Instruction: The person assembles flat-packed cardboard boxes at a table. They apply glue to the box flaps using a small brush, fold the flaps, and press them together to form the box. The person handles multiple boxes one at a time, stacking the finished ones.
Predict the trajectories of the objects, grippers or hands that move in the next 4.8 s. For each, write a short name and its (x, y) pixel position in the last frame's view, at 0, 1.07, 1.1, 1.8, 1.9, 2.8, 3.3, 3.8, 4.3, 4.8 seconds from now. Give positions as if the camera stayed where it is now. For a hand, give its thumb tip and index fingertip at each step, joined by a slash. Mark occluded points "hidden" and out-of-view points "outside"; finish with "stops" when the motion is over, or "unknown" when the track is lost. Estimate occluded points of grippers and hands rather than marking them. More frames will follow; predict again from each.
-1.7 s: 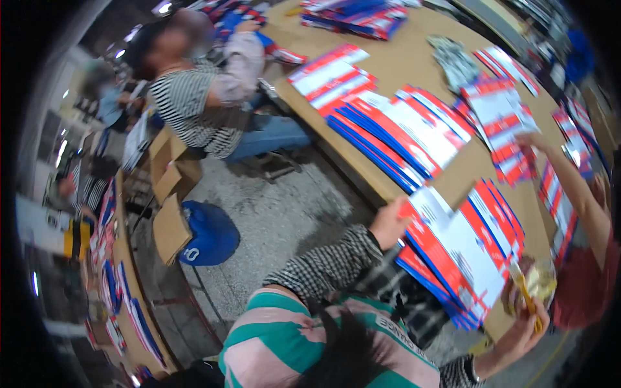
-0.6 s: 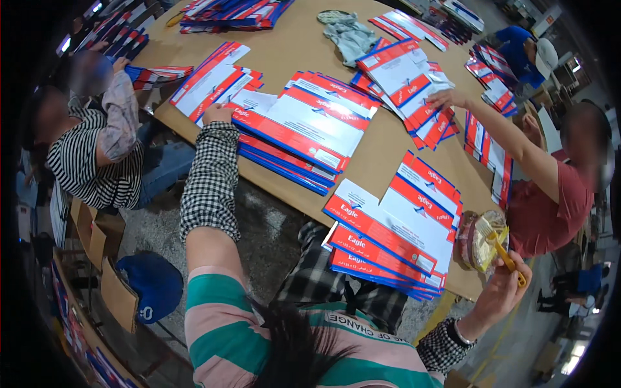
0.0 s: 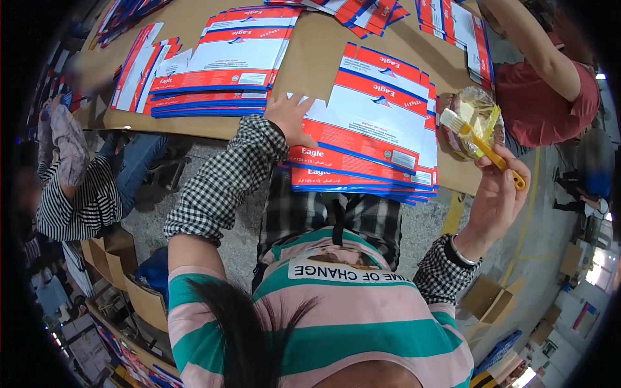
yellow glue brush: (482, 147) (505, 146) (508, 147) (472, 111) (476, 113) (493, 125) (484, 119) (383, 112) (381, 114) (381, 117)
flat red, white and blue Eagle box: (372, 114) (389, 103) (393, 100) (407, 99) (403, 100) (404, 105) (403, 97) (394, 85) (392, 78) (392, 77)
left hand: (312, 145)/(310, 98) (324, 138)/(318, 114) (327, 137)/(323, 114) (320, 128)/(317, 112) (315, 131)/(313, 115) (317, 123)/(315, 114) (322, 109)/(318, 115) (321, 119)/(322, 118) stops
right hand: (514, 175)/(511, 158) (527, 167)/(525, 155) (527, 166)/(526, 154) (477, 108)/(475, 106) (480, 110)/(478, 107) (505, 127)/(503, 122) (506, 126)/(503, 117) (403, 105)/(397, 103) (398, 105)/(390, 104) (399, 109)/(393, 107)

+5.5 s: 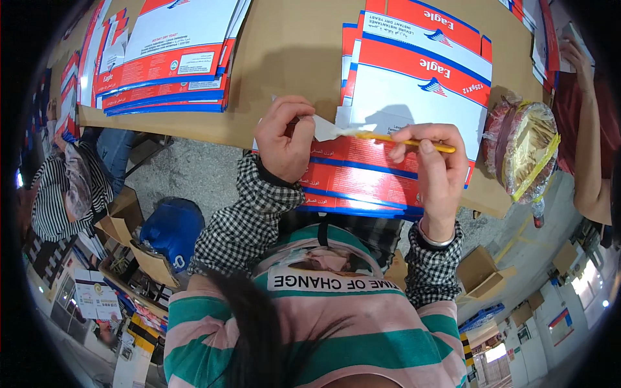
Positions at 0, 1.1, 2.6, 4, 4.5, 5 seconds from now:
yellow glue brush: (398, 140) (401, 147) (400, 132) (422, 117) (502, 195) (544, 248)
flat red, white and blue Eagle box: (417, 105) (421, 109) (425, 110) (428, 121) (405, 123) (304, 191)
left hand: (306, 117)/(308, 113) (309, 118)/(312, 115) (310, 120)/(314, 115) (319, 120)/(321, 114) (290, 135)/(244, 117) (194, 138)/(183, 116)
right hand: (422, 141)/(415, 133) (429, 148)/(423, 141) (426, 126)/(419, 122) (458, 117)/(449, 108) (534, 220)/(532, 203) (557, 290)/(562, 270)

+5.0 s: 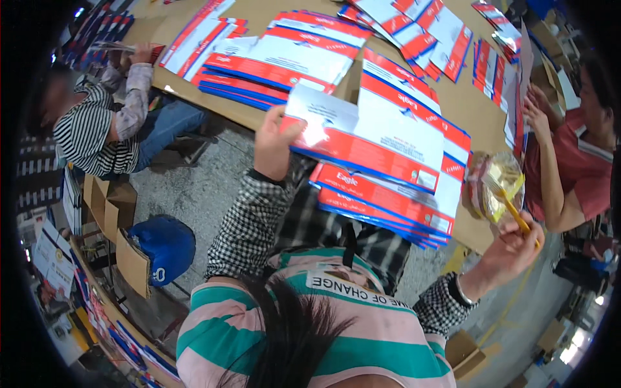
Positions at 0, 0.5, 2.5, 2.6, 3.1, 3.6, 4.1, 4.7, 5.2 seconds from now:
yellow glue brush: (512, 210) (517, 205) (412, 173) (412, 172) (410, 179) (409, 183) stops
flat red, white and blue Eagle box: (396, 126) (303, 54) (342, 66) stops
flat red, white and blue Eagle box: hidden (409, 166) (427, 161) stops
left hand: (302, 122)/(296, 109) (225, 59)/(220, 54) (354, 163)/(353, 161) stops
right hand: (535, 236)/(532, 220) (539, 227)/(534, 212) (436, 171)/(429, 168) (432, 169)/(426, 167) (431, 178)/(425, 174) (428, 183)/(423, 179) (421, 184)/(417, 180) stops

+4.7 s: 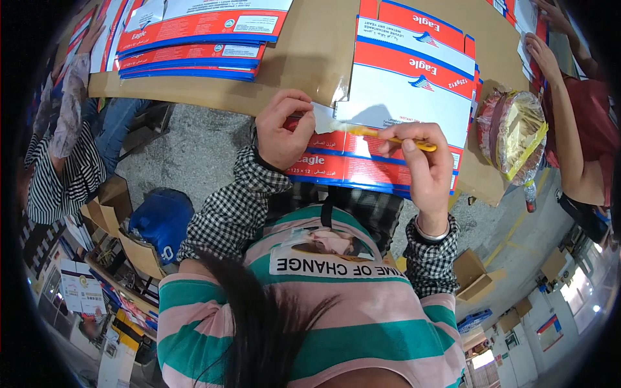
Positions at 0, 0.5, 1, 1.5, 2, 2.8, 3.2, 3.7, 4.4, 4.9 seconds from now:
yellow glue brush: (384, 137) (384, 141) (383, 129) (390, 119) (384, 111) (387, 120) (384, 123) (445, 134) (534, 175) (523, 162)
flat red, white and blue Eagle box: (408, 104) (408, 105) (408, 105) (409, 105) (409, 104) (408, 105) (407, 105) (403, 102) outside outside
left hand: (309, 114)/(308, 109) (309, 114)/(308, 109) (308, 115)/(308, 109) (307, 115)/(306, 109) (307, 116)/(307, 110) (307, 117)/(307, 111) (307, 115)/(306, 111) (310, 96)/(295, 79) (118, 50)/(116, 47) (167, 18)/(156, 23)
right hand: (407, 141)/(399, 134) (404, 145)/(397, 139) (409, 122)/(401, 121) (422, 113)/(413, 110) (405, 108)/(397, 105) (412, 109)/(404, 108) (412, 114)/(403, 114) (484, 139)/(475, 131) (558, 226)/(559, 207) (556, 205)/(553, 185)

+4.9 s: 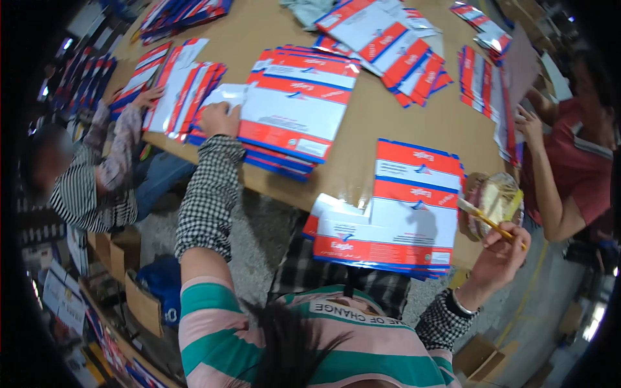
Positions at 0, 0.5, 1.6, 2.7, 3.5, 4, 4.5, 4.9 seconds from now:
yellow glue brush: (491, 223) (509, 227) (508, 221) (394, 223) (395, 229) stops
flat red, white and blue Eagle box: (291, 109) (310, 132) stops
left hand: (237, 107)/(226, 107) (341, 243)/(341, 209) (352, 213)/(346, 201) (335, 218)/(340, 211) (338, 216)/(342, 210) stops
right hand: (523, 242)/(517, 229) (528, 240)/(526, 233) (527, 223)/(522, 219) (414, 212)/(407, 212) (413, 224)/(408, 222) (411, 229)/(406, 227) (408, 231)/(403, 228) (405, 231)/(401, 228)

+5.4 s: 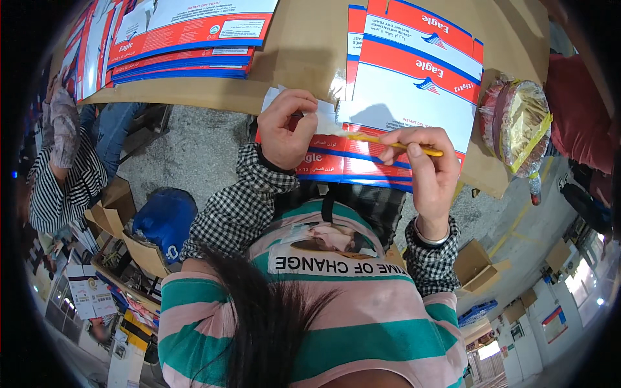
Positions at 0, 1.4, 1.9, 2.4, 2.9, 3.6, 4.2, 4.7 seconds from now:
yellow glue brush: (389, 143) (390, 140) (396, 132) (391, 128) (397, 127) (391, 128) (392, 126) (389, 123)
left hand: (311, 115)/(313, 108) (308, 117)/(312, 109) (306, 119)/(311, 109) stops
right hand: (409, 145)/(401, 141) (409, 140)/(402, 135) (424, 126)/(416, 126) (418, 120)/(408, 117) (421, 118)/(412, 116) (421, 116)/(410, 114) (415, 116)/(408, 115) (412, 113)/(404, 113)

